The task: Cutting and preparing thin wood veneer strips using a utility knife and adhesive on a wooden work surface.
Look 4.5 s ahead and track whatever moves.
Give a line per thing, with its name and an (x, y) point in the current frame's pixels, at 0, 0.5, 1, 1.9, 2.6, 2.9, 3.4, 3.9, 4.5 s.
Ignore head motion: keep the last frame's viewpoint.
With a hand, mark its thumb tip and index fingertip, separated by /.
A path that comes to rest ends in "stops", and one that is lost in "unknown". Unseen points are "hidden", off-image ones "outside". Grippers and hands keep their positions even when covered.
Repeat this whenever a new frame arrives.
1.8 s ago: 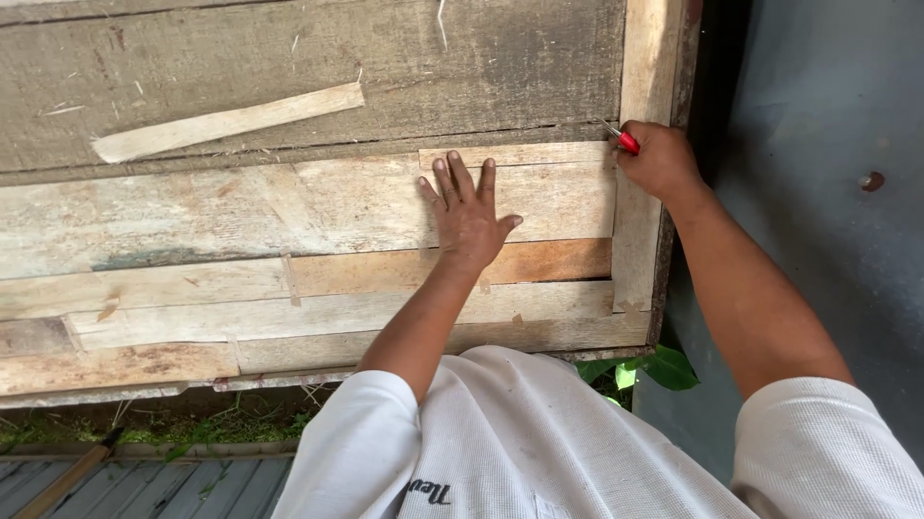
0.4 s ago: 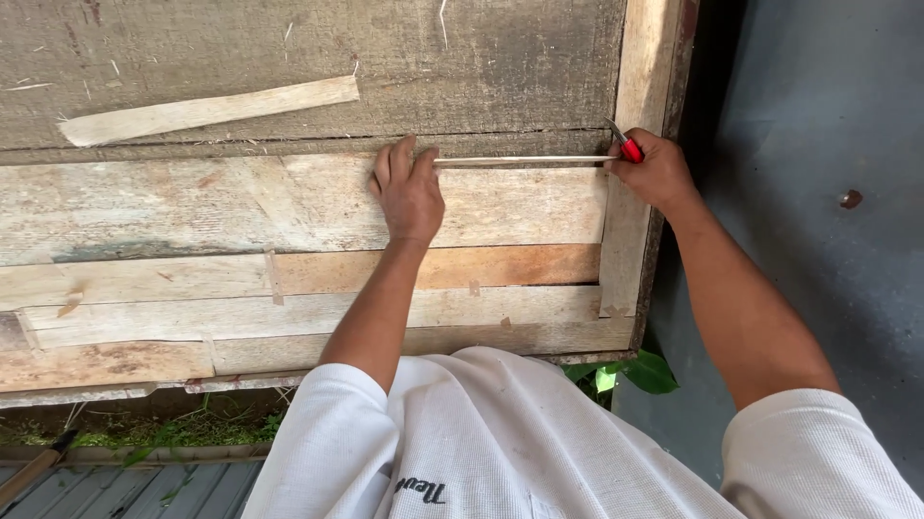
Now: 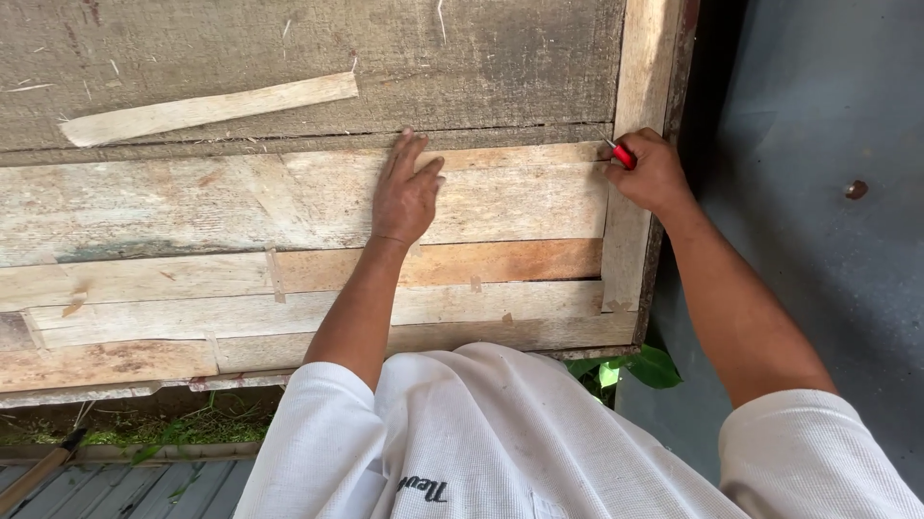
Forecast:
red utility knife: (624, 154) (622, 147) (621, 150) (629, 137) (628, 137) (626, 136) (624, 133) (665, 114) (608, 137)
left hand: (441, 178)/(441, 166) (432, 168)/(432, 146) (499, 195)/(483, 146) (505, 194)/(496, 149) (509, 192)/(501, 148) (492, 197)/(479, 154) (484, 197)/(467, 159) stops
right hand: (608, 167)/(607, 153) (607, 157)/(608, 146) (609, 157)/(608, 148) (612, 149)/(609, 135) (610, 149)/(611, 137) (604, 150)/(610, 137) (606, 148)/(610, 136) (651, 84)/(650, 96) (603, 148)/(602, 133)

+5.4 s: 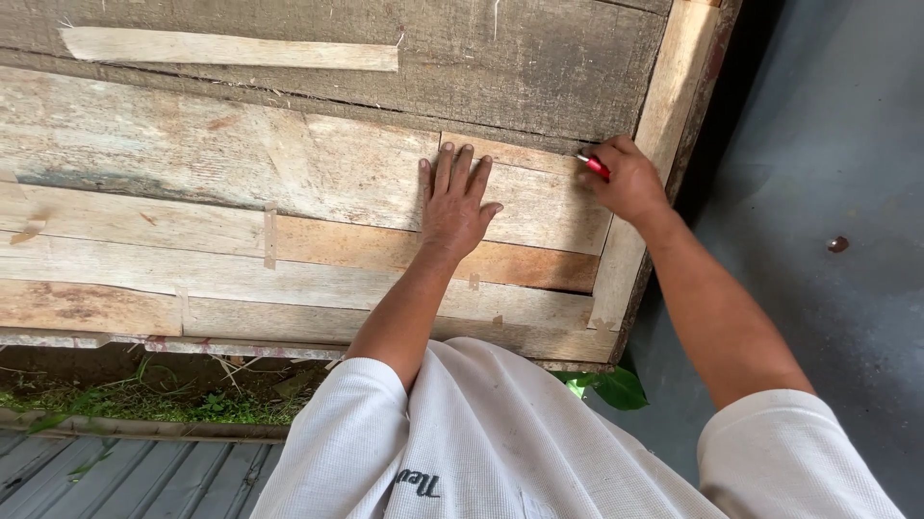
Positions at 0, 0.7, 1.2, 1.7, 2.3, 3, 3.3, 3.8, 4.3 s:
red utility knife: (598, 167) (586, 153) (546, 170) (494, 188) (495, 191) (611, 178) (629, 168) stops
short tan veneer strip: (525, 156) (528, 158) (585, 124) (536, 159) stops
left hand: (499, 206)/(487, 159) (484, 207)/(464, 180) (432, 167)/(433, 146) (439, 161)/(419, 125) (441, 158)/(424, 124) (450, 152)/(450, 140) (452, 152)/(451, 139) (453, 157)/(444, 141) (454, 156)/(438, 138)
right hand: (585, 177)/(589, 153) (579, 168)/(584, 156) (531, 143)/(543, 151) (482, 156)/(489, 163) (480, 161)/(488, 167) (594, 175)/(597, 167) (609, 172)/(613, 161) stops

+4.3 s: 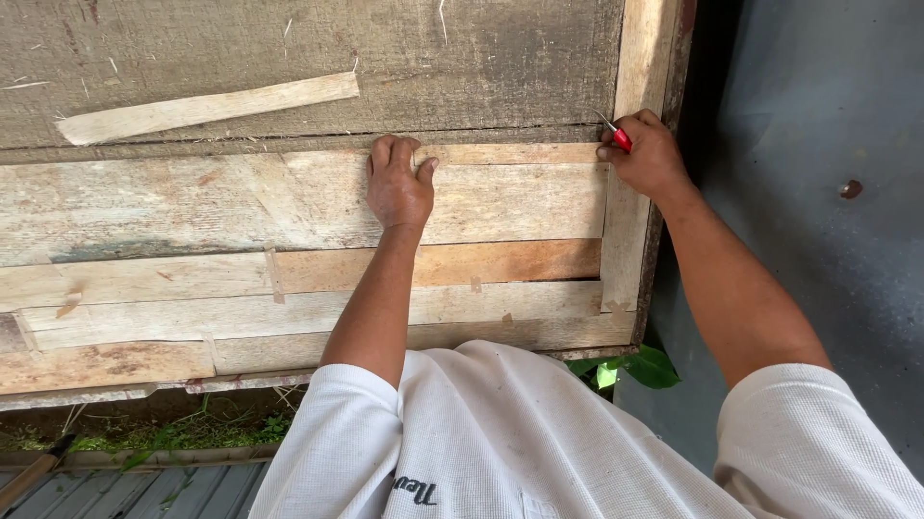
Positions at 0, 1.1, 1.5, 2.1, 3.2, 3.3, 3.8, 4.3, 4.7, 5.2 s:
red utility knife: (621, 138) (624, 145) (624, 147) (622, 147) (622, 143) (622, 144) (621, 144) (491, 152) stops
left hand: (435, 163)/(415, 149) (434, 163)/(419, 152) (434, 164)/(419, 152) (434, 161)/(421, 150) (465, 198)/(445, 156) (466, 197)/(452, 156) (483, 205)/(467, 159) (487, 201)/(468, 164) stops
right hand: (600, 152)/(605, 140) (613, 159)/(619, 148) (615, 156)/(617, 149) (615, 156)/(615, 147) (614, 155)/(613, 144) (614, 155)/(612, 143) (611, 157)/(615, 134) (474, 156)/(475, 146) (457, 148)/(452, 140) (462, 150)/(452, 140)

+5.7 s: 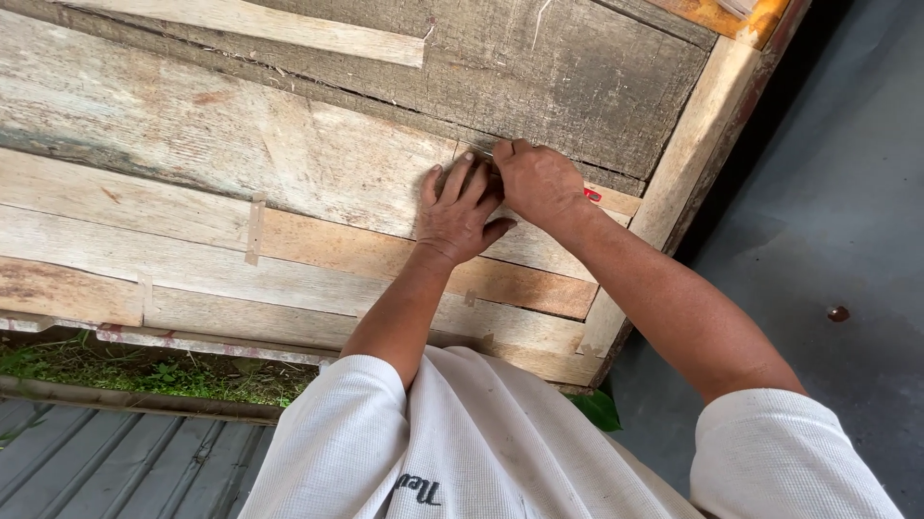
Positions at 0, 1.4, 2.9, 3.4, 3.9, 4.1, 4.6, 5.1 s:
red utility knife: (546, 177) (486, 131) (470, 425) (388, 383) (283, 366) (222, 355) outside outside
short tan veneer strip: (586, 189) (561, 184) (549, 180) stops
left hand: (512, 220)/(502, 186) (496, 219)/(499, 183) (323, 385)/(345, 346) (246, 377)/(245, 340) (92, 396)/(109, 378) outside/(19, 367) outside outside
right hand: (518, 172)/(511, 158) (482, 142)/(490, 135) (454, 421)/(464, 427) (368, 384)/(380, 385) (246, 367)/(267, 358) (178, 355)/(199, 341) outside outside

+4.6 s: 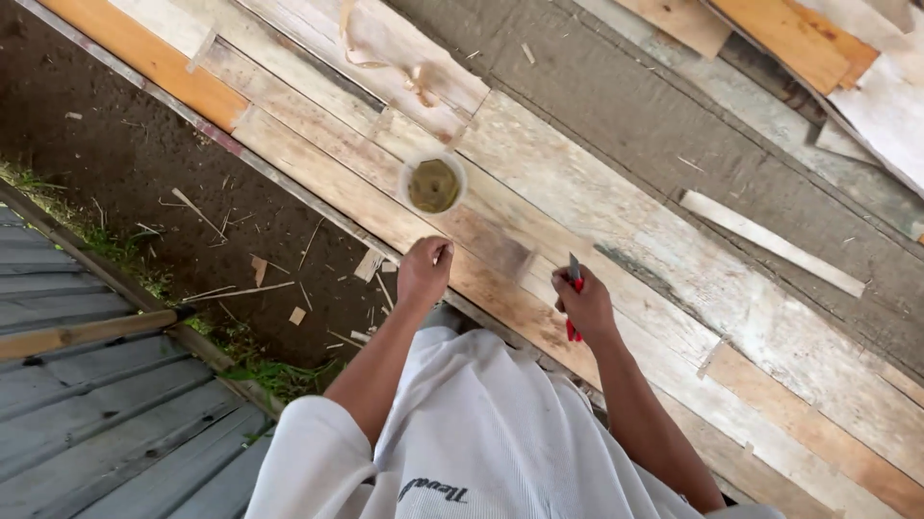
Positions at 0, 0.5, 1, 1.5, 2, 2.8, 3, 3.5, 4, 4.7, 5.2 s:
red utility knife: (575, 296) (491, 228) (455, 185) (422, 138) (403, 122) (444, 161) (410, 143) (420, 152) (453, 176) (438, 210) (430, 227)
long curly paper tape: (348, 29) (348, 29) outside outside outside outside outside outside outside stops
short piece of paper tape: hidden hidden hidden hidden hidden hidden hidden hidden (453, 145) (417, 173) (414, 208)
left hand: (445, 247)/(450, 245) (400, 190)/(400, 181) (418, 95)/(423, 54) (400, 117)/(407, 114) (390, 122)/(392, 109) (389, 107)/(389, 106) (401, 124)/(401, 122) (395, 118)/(396, 120) (389, 80)/(381, 83) (415, 152)/(433, 149) (404, 170)/(419, 154)
right hand: (553, 280)/(555, 277) (469, 215)/(473, 198) (445, 162)/(456, 158) (401, 115)/(425, 110) (376, 116)/(392, 115) (433, 158)/(446, 148) (392, 127)/(412, 114) (402, 134)/(407, 134) (463, 147)/(467, 148) (425, 181)/(437, 181) (427, 206)/(434, 202)

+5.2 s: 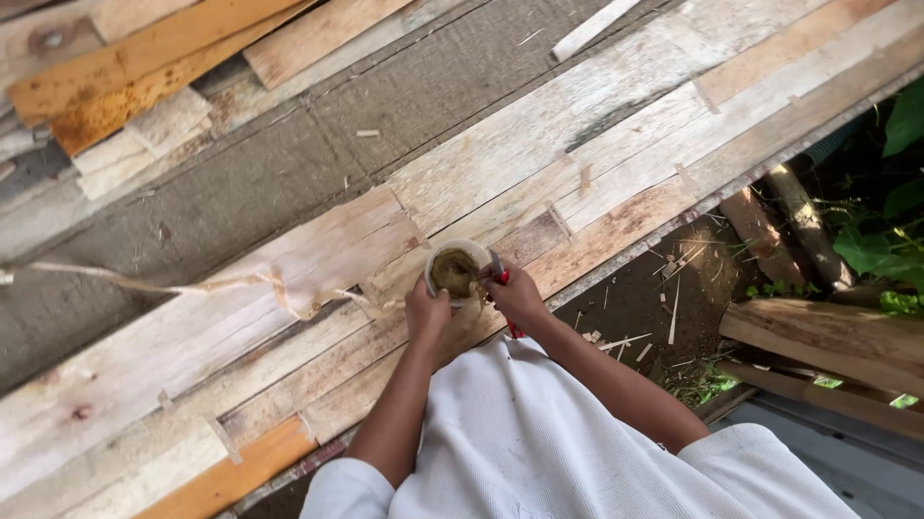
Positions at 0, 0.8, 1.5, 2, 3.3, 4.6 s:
red utility knife: (505, 288) (677, 242) (811, 181) (884, 90) (882, 25) (834, 28)
plastic cup of adhesive: (456, 272) (611, 229) (731, 153) (766, 71) (769, 53) (769, 53)
short piece of paper tape: (481, 296) (647, 251) (778, 176) (845, 86) (872, 40) (807, 39)
left hand: (439, 290)/(425, 271) (612, 242)/(579, 225) (741, 160)/(699, 153) (784, 70)/(742, 71) (817, 22)/(813, 20) (808, 34)/(755, 31)
right hand: (484, 283)/(482, 275) (653, 235)/(649, 226) (785, 167)/(788, 161) (858, 78)/(854, 75) (859, 28)/(852, 35) (815, 33)/(820, 29)

